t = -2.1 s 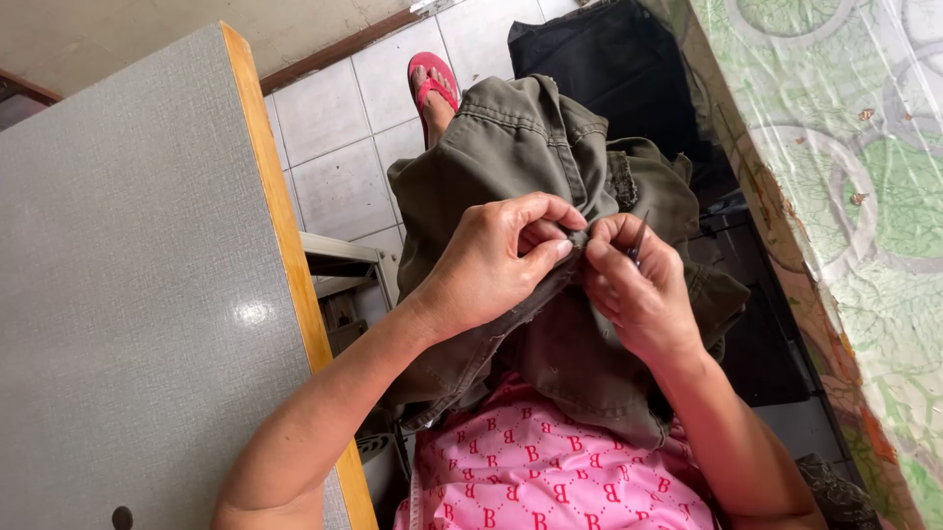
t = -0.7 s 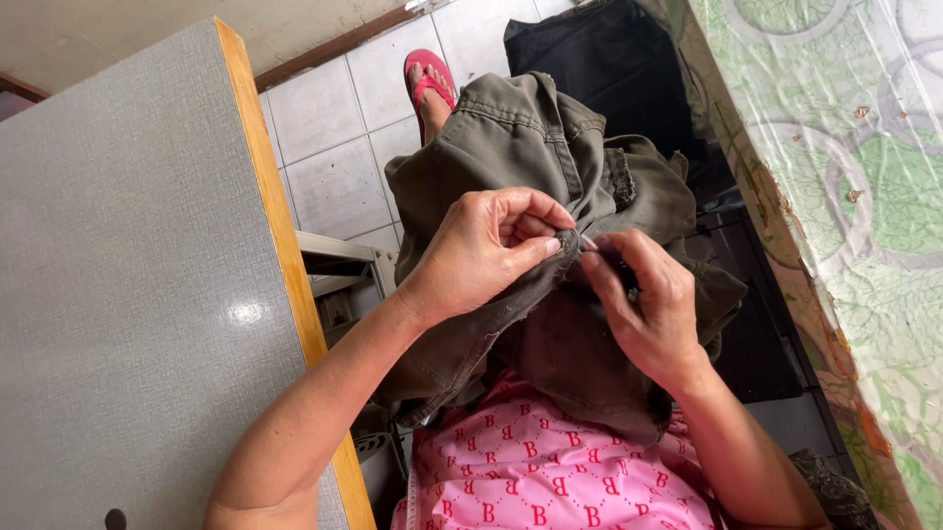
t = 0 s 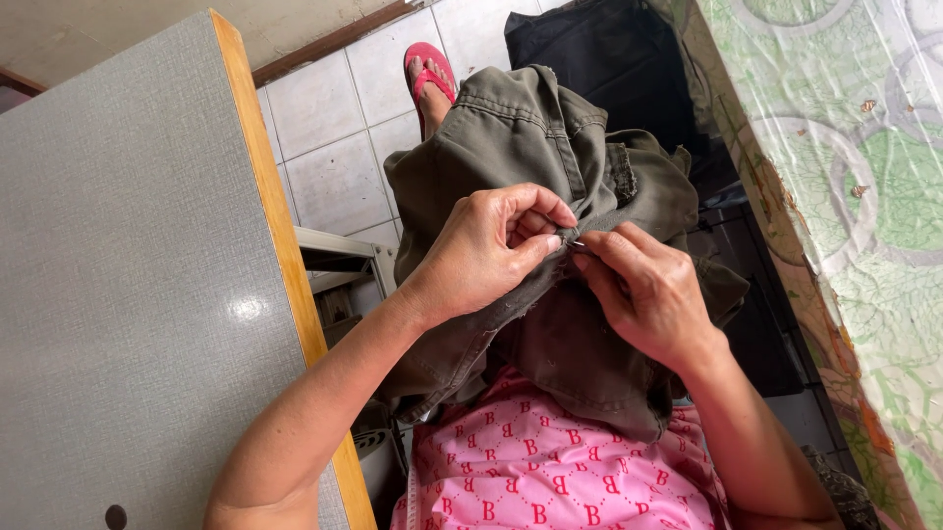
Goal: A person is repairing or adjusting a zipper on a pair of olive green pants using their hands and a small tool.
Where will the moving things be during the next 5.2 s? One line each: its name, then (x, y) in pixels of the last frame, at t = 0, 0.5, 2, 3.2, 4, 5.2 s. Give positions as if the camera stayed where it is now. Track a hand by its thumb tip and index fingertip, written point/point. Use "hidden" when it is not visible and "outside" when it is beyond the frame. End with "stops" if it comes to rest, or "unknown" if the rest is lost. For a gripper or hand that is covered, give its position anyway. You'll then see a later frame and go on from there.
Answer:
blue thread snips: (607, 268) (604, 284) (619, 294) (597, 287) (604, 269) (602, 278)
right hand: (579, 255)/(577, 248) (591, 252)/(581, 264) (618, 245)/(608, 259) (581, 249)/(577, 264) (576, 249)/(578, 250) (576, 253)/(577, 256)

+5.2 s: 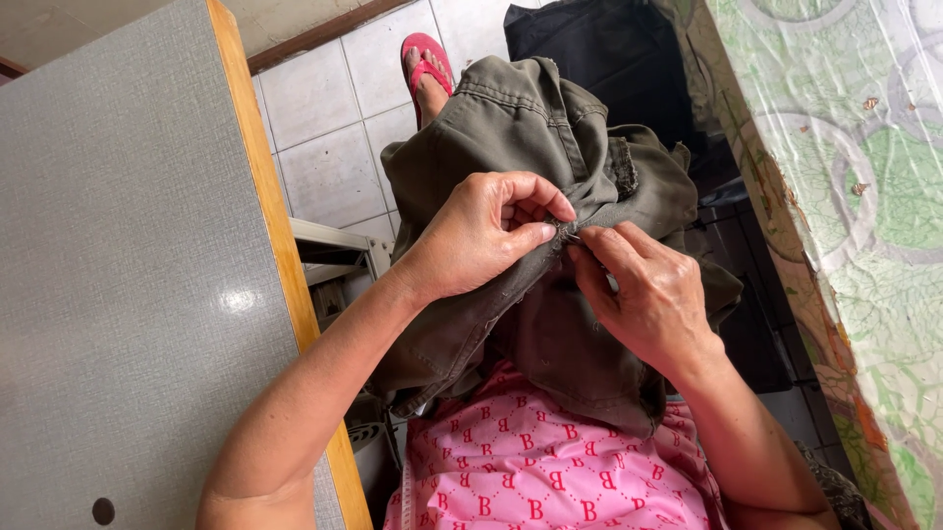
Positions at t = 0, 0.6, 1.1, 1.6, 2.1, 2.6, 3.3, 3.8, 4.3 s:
blue thread snips: (604, 271) (673, 270) (613, 269) (594, 259) (632, 253) (642, 243) (599, 259) (636, 241) (651, 259)
left hand: (556, 228)/(576, 212) (554, 226)/(573, 208) (557, 217)/(569, 197) (557, 217)/(572, 196) (556, 231)/(578, 204) (557, 233)/(566, 207) (559, 228)/(575, 206) (546, 204)/(559, 180) (564, 242)/(569, 214)
right hand: (578, 245)/(580, 248) (683, 214)/(677, 244) (576, 255)/(593, 266) (566, 241)/(581, 254) (569, 240)/(600, 209) (607, 230)/(630, 213) (568, 242)/(583, 252) (578, 234)/(606, 215) (592, 265)/(605, 256)

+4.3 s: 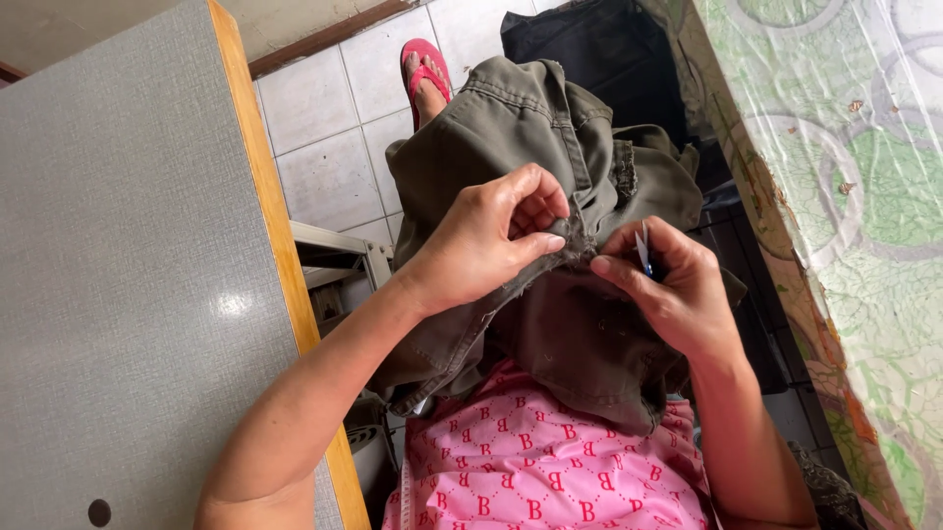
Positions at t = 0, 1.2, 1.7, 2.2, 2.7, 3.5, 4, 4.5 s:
olive green pants: (560, 258) (555, 255) (563, 231) (573, 170) (537, 148) (509, 228) (556, 239) (521, 149)
blue thread snips: (647, 258) (902, 319) stops
left hand: (561, 242)/(566, 214) (476, 362)/(446, 310) (515, 81)/(525, 97) (450, 201)/(502, 82) outside (541, 50)/outside (724, 383)/(760, 306) (660, 288)/(660, 181)
right hand: (589, 264)/(601, 256) (672, 354)/(644, 328) (451, 310)/(451, 273) (554, 268)/(551, 216) (655, 253)/(650, 190) (484, 171)/(483, 136) (487, 160)/(484, 142) (503, 184)/(503, 183)

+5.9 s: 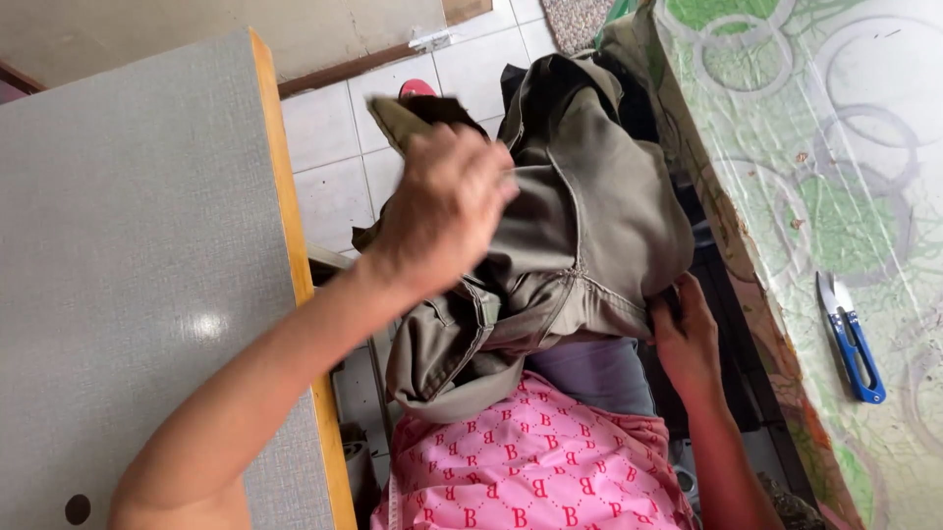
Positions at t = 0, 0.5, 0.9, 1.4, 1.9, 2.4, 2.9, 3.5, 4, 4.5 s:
olive green pants: (545, 243) (557, 240) (563, 237) (573, 233) (584, 240) (594, 233) (605, 233) (592, 232) stops
blue thread snips: (850, 339) (850, 339) (850, 339) (850, 339) (850, 339) (850, 339) (832, 328) (655, 284) (621, 323) (617, 319)
left hand: (507, 183)/(502, 167) (455, 311)/(457, 314) (520, 301)/(497, 301) (554, 274)/(531, 257) (570, 257)/(540, 268) (560, 278)/(536, 284) (577, 283)/(583, 275) (602, 280)/(590, 278) (591, 271)/(589, 277) (590, 273)/(590, 278)
right hand: (658, 299)/(660, 279) (709, 286)/(703, 271) (722, 283)/(721, 261) (688, 330)/(688, 333) (733, 305)/(735, 334) (696, 377)/(717, 339) (863, 346)/(849, 312) (647, 284)/(649, 275) (597, 305)/(603, 301) (594, 299)/(601, 298)

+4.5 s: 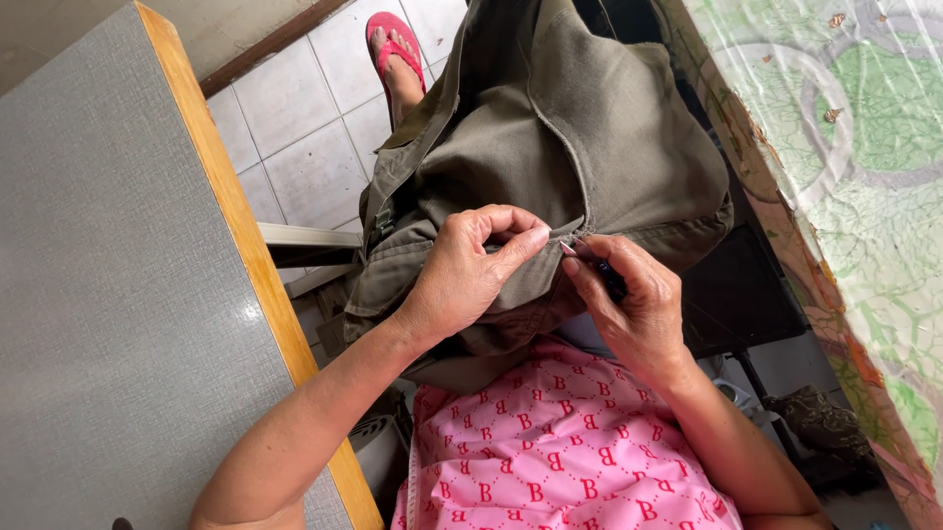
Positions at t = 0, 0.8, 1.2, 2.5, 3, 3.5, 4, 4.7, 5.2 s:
blue thread snips: (601, 271) (604, 272) (629, 264) (597, 278) (595, 275) (616, 271) (684, 248) (594, 257) (591, 254)
left hand: (551, 232)/(554, 237) (548, 233)/(552, 240) (545, 233)/(551, 241) (549, 261)/(558, 240) (552, 261)/(559, 237) (546, 261)/(559, 237) (542, 256)/(549, 238) stops
right hand: (565, 258)/(574, 254) (568, 264)/(579, 257) (578, 257)/(601, 241) (564, 270)/(570, 271) (558, 267)/(567, 273) (563, 258)/(581, 249) (648, 231)/(670, 235) (570, 250)/(570, 244) (559, 249)/(558, 245)

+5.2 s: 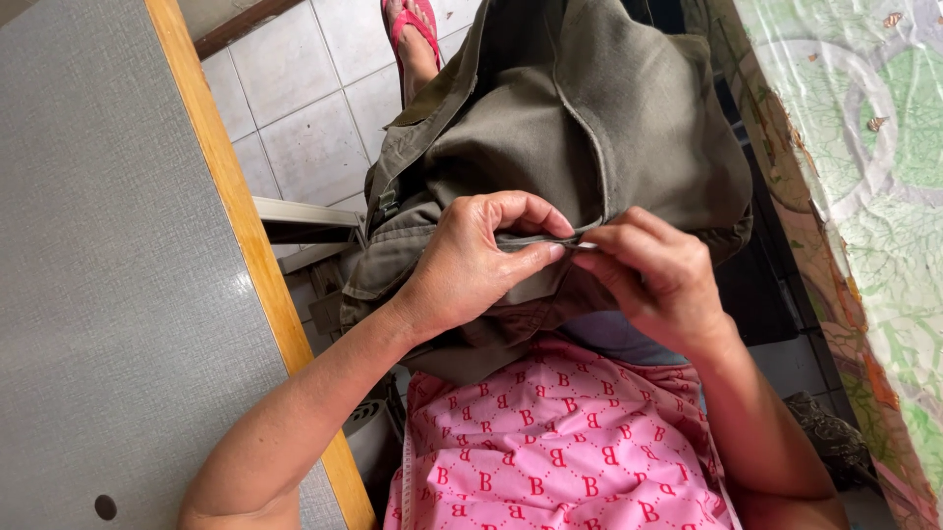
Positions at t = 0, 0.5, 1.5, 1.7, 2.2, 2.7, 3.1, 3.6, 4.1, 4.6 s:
blue thread snips: (604, 253) (611, 258) (609, 258) (669, 263) (620, 267) (638, 301) (607, 281) (614, 283) (610, 283) (634, 278)
right hand: (576, 248)/(575, 244) (591, 251)/(594, 247) (577, 235)/(584, 232) (632, 265)/(628, 278) (581, 242)/(588, 242) (586, 292)/(602, 283) (582, 271)/(585, 262) (584, 270)/(587, 260) (583, 269)/(585, 262) (578, 257)/(598, 247)

